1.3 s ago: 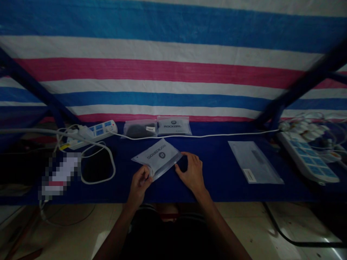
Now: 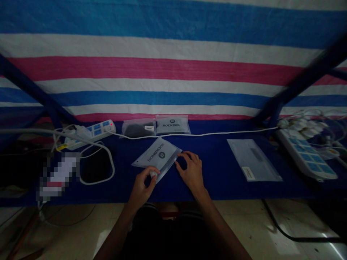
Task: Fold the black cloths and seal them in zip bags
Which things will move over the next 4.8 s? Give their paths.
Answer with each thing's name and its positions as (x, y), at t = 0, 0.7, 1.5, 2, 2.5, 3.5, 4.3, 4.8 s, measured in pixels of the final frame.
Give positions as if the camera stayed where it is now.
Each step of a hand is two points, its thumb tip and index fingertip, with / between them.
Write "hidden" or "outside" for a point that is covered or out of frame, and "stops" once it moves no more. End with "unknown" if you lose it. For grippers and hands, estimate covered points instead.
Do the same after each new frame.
filled ROCKBROS zip bag: (157, 158) (159, 165) (156, 163) (155, 162) (156, 161) (157, 158) (161, 158) (172, 166)
left hand: (157, 175)/(159, 175) (158, 186)/(160, 186) (144, 176)/(142, 176) (141, 174)/(138, 174) (141, 173)/(137, 174) unknown
right hand: (178, 161)/(178, 156) (179, 163)/(178, 152) (179, 167)/(175, 156) (181, 166)/(175, 157) (181, 166)/(176, 158) (180, 163)/(178, 156) (188, 161)/(183, 157) (193, 158)/(195, 149)

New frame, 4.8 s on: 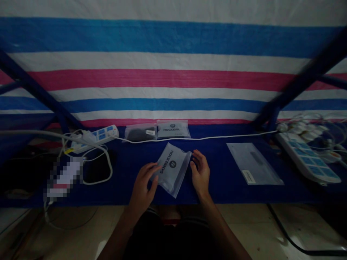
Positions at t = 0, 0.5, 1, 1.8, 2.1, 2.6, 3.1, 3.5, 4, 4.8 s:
filled ROCKBROS zip bag: (172, 168) (169, 169) (170, 169) (184, 159) (203, 133) (199, 123) (186, 135) (207, 131) stops
left hand: (158, 180)/(162, 170) (174, 196)/(180, 185) (155, 172)/(154, 161) (156, 175)/(157, 166) (156, 174)/(160, 171) stops
right hand: (192, 160)/(194, 152) (206, 162)/(207, 158) (190, 163)/(193, 157) (194, 159)/(194, 156) (212, 137)/(214, 135) (208, 129)/(209, 127) (196, 136)/(200, 140) (220, 132)/(221, 133) (216, 133)/(218, 133) (218, 136)/(227, 128)

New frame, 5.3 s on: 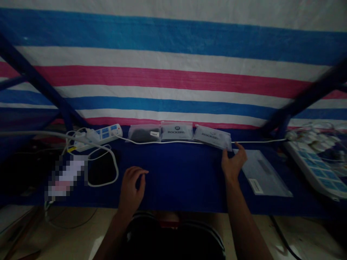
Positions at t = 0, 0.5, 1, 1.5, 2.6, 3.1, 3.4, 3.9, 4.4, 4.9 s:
black cloth: (102, 168) (113, 167) (166, 171) (176, 174) (175, 174) (174, 174) (173, 177) (177, 176) (173, 176) (173, 177)
left hand: (142, 174)/(147, 172) (127, 174)/(125, 165) (168, 185)/(175, 178) (167, 184)/(174, 169) (164, 175)/(170, 170) (166, 163)/(167, 163) (168, 165)/(169, 154) (164, 158)/(166, 155) (164, 177)/(164, 162) (157, 175)/(162, 167)
right hand: (224, 150)/(235, 143) (218, 150)/(225, 142) (212, 152)/(210, 150) (181, 180)/(178, 168) (183, 177)/(179, 168) (182, 174)/(182, 167) (186, 166)/(189, 172) (194, 161)/(194, 156) (169, 181)/(175, 160) (164, 197)/(170, 166)

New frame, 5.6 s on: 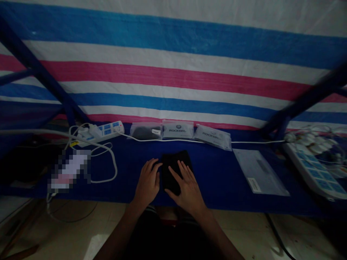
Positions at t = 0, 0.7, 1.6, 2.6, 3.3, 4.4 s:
black cloth: (176, 173) (180, 173) (181, 172) (181, 168) (179, 161) (181, 178)
left hand: (156, 172)/(163, 164) (160, 172)/(163, 162) (167, 177)/(174, 167) (170, 167)/(168, 152) (158, 145)/(163, 143) (170, 168)/(175, 167)
right hand: (169, 187)/(169, 167) (198, 166)/(191, 170) (204, 174)/(210, 159) (195, 162)/(201, 149) (198, 149)/(197, 147) (196, 175)/(192, 172)

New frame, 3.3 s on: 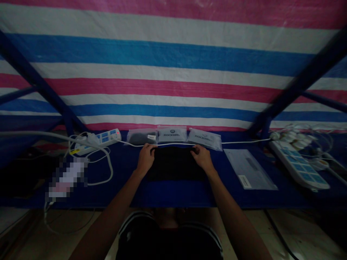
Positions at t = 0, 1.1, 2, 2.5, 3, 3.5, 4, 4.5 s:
black cloth: (175, 164) (175, 178) (174, 181) (174, 167) (174, 170) stops
left hand: (153, 150)/(158, 147) (164, 169)/(169, 169) (156, 153)/(160, 148) (159, 141)/(163, 134) (170, 176)/(171, 160) (171, 170)/(175, 156) (173, 172)/(173, 156) unknown
right hand: (192, 151)/(191, 150) (188, 174)/(185, 172) (184, 150)/(185, 148) (184, 136)/(185, 131) (172, 176)/(179, 159) (174, 170)/(178, 156) (176, 172)/(182, 156) (187, 171)/(195, 155)

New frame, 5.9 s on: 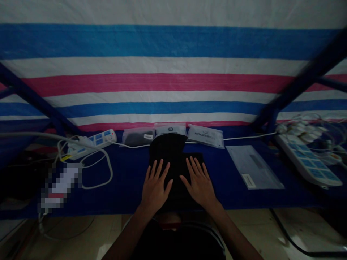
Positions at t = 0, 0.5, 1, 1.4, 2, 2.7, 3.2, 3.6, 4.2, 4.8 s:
black cloth: (176, 173) (175, 174) (174, 174) (173, 174) (173, 174) (173, 175) (173, 176) (172, 182) (171, 182) (170, 169)
right hand: (181, 175)/(187, 159) (193, 173)/(196, 160) (198, 171)/(198, 161) (194, 174)/(195, 163) (195, 174)/(195, 163) (200, 177)/(197, 167) (199, 219)/(194, 189) (205, 214)/(194, 189) (208, 199)/(194, 196) (199, 162)/(196, 170)

